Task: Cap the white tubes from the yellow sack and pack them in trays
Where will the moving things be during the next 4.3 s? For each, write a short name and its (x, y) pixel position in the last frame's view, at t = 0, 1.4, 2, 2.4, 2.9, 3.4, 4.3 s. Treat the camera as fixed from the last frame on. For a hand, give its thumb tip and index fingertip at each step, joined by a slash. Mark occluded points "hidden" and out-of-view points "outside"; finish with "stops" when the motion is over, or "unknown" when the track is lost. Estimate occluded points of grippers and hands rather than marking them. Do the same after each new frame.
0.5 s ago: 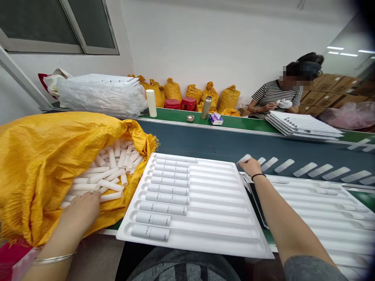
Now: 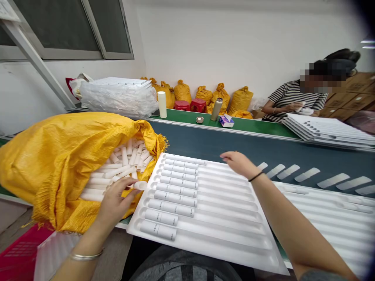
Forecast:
white plastic tube: (136, 185) (169, 194) (172, 207) (244, 158) (259, 166) hidden hidden
white printed cap: (201, 162) (190, 188) (190, 203) (252, 161) hidden hidden hidden
white plastic tube: hidden hidden hidden hidden (134, 181) (158, 186) (175, 198)
white printed cap: (186, 211) (186, 211) (186, 211) (186, 211) (186, 211) (186, 206) (192, 195)
left hand: (138, 189)/(137, 182) (169, 203)/(173, 189) (171, 216)/(180, 199) (134, 185)/(138, 177) (134, 184)/(136, 177) (160, 193)/(162, 182) (169, 206)/(181, 189)
right hand: (228, 160)/(223, 160) (200, 188)/(193, 180) (196, 206)/(190, 201) (239, 165)/(240, 162) (236, 175)/(233, 178) (193, 211)/(192, 204) (197, 192)/(191, 192)

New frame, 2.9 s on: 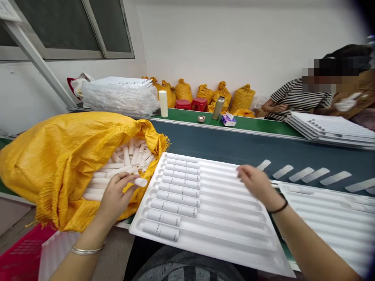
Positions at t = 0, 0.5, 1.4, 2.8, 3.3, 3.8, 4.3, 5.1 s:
white plastic tube: (136, 180) (160, 185) (178, 197) hidden hidden hidden hidden hidden
white printed cap: (187, 211) (188, 206) (195, 194) hidden hidden hidden hidden hidden
white plastic tube: hidden hidden hidden (126, 182) (159, 188) (171, 188) (175, 196) (238, 157)
white printed cap: (189, 201) (189, 201) (189, 201) (189, 201) (192, 199) (198, 187) (198, 191) (243, 155)
left hand: (136, 183)/(138, 176) (162, 193)/(164, 182) (171, 206)/(183, 189) (124, 185)/(123, 181) (158, 192)/(156, 181) (166, 193)/(165, 183) (174, 202)/(175, 188) (144, 178)/(144, 168)
right hand: (239, 174)/(236, 177) (196, 211)/(194, 204) (200, 192)/(194, 191) (254, 170)/(257, 174) (198, 204)/(195, 198) (203, 192)/(197, 183) (207, 194)/(198, 184) (231, 167)/(234, 166)

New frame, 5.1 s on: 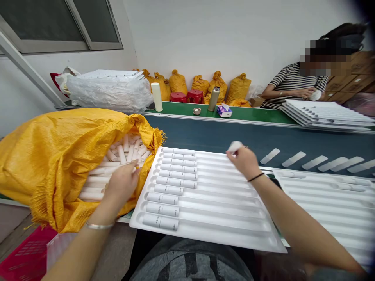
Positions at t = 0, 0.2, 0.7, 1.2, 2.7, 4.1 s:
white plastic tube: (234, 148) (252, 156) (255, 156) hidden hidden hidden
white printed cap: (239, 145) (256, 151) hidden hidden hidden hidden
white plastic tube: hidden hidden (148, 173) (157, 180) (253, 154) hidden
white printed cap: (188, 184) (188, 184) (188, 184) (191, 181) (258, 150) hidden
white printed cap: (189, 176) (189, 176) (189, 176) (189, 176) (189, 176) (182, 182)
left hand: (141, 173)/(140, 164) (121, 170)/(124, 167) (147, 174)/(148, 167) (157, 183)/(149, 171) (118, 184)/(125, 182) (167, 193)/(173, 176)
right hand: (228, 157)/(230, 156) (247, 157)/(250, 159) (209, 176)/(201, 176) (192, 183)/(189, 178) (247, 155)/(250, 156) (194, 184)/(178, 178)

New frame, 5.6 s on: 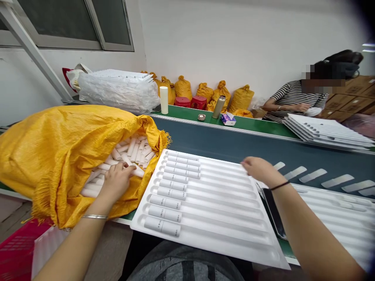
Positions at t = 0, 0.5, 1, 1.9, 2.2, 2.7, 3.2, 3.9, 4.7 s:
white plastic tube: (135, 171) (158, 177) (171, 182) (183, 187) (187, 193) (182, 202) (256, 164) hidden hidden
white printed cap: (193, 175) (194, 173) (194, 177) (200, 183) (202, 192) (201, 200) (260, 160) hidden hidden
white plastic tube: hidden hidden hidden hidden hidden hidden hidden (137, 180) (174, 187)
white printed cap: (193, 169) (193, 169) (193, 169) (193, 169) (193, 169) (193, 169) (193, 169) (194, 169) (194, 183)
left hand: (131, 173)/(135, 169) (156, 182)/(159, 172) (166, 190)/(171, 177) (174, 195)/(187, 180) (175, 200)/(192, 189) (182, 211)/(184, 179) unknown
right hand: (243, 166)/(241, 170) (195, 177)/(194, 172) (204, 181)/(191, 172) (205, 178)/(199, 181) (203, 179)/(206, 196) (206, 209)/(198, 194) (253, 166)/(256, 166) (198, 172)/(195, 167) (204, 189)/(194, 180)

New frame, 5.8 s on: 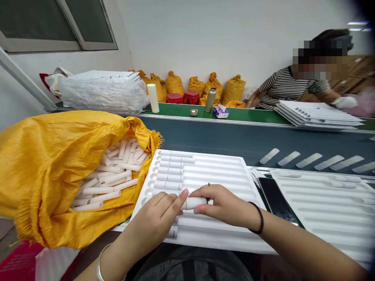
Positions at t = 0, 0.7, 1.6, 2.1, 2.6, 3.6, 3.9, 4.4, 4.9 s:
white plastic tube: hidden (123, 176) (159, 184) (169, 193) (240, 147) hidden hidden hidden hidden
white printed cap: (187, 160) (187, 160) (187, 178) (187, 187) (247, 146) hidden hidden hidden hidden
white plastic tube: hidden hidden hidden hidden hidden (142, 174) (160, 181) (166, 183) (173, 198)
white printed cap: (187, 155) (187, 155) (187, 155) (187, 155) (187, 155) (181, 155) (172, 176) (186, 177) (187, 194)
left hand: (177, 209)/(188, 189) (123, 179)/(125, 172) (159, 187)/(157, 180) (169, 200)/(174, 186) (137, 169)/(138, 161) (144, 180)/(148, 170) (159, 188)/(166, 174) (162, 191)/(166, 179) (171, 202)/(173, 186)
right hand: (194, 207)/(189, 202) (239, 161)/(242, 166) (192, 181)/(184, 173) (192, 186)/(186, 182) (235, 153)/(236, 153) (185, 159)/(182, 155) (183, 179)/(171, 172) (194, 178)/(187, 171) (190, 196)/(186, 188)

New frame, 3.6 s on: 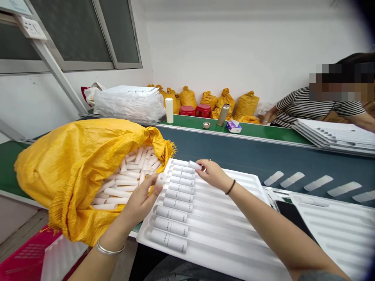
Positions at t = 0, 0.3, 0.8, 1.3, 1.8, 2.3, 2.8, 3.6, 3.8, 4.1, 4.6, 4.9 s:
white plastic tube: (159, 180) (175, 189) (181, 192) (187, 208) (265, 173) hidden hidden hidden hidden hidden hidden hidden
white printed cap: (195, 165) (190, 186) (203, 189) (202, 206) (271, 169) hidden hidden hidden hidden hidden hidden hidden
white plastic tube: hidden hidden (144, 191) (144, 191) (142, 190) (159, 193) (155, 191) (176, 205) (179, 205) (183, 213) (266, 169) (265, 173)
white printed cap: (177, 244) (177, 244) (177, 244) (177, 244) (177, 244) (176, 242) (190, 202) (200, 198) (198, 200) (202, 208) (275, 167) (270, 169)
left hand: (161, 186)/(165, 177) (174, 196)/(180, 183) (177, 199)/(181, 187) (184, 211)/(188, 196) (134, 191)/(137, 188) (157, 194)/(159, 184) (163, 196)/(147, 174) (174, 213)/(179, 198) (176, 213)/(184, 197) (179, 220)/(189, 204) (118, 201)/(120, 202) (116, 201)/(116, 197)
right hand: (198, 170)/(195, 166) (198, 190)/(187, 181) (208, 190)/(201, 182) (203, 209)/(199, 199) (261, 174)/(267, 178) (186, 243)/(181, 241) (192, 210)/(188, 200) (206, 201)/(199, 191) (202, 202)/(197, 194) (204, 214)/(197, 204) (259, 170)/(263, 174) (260, 179)/(267, 184)

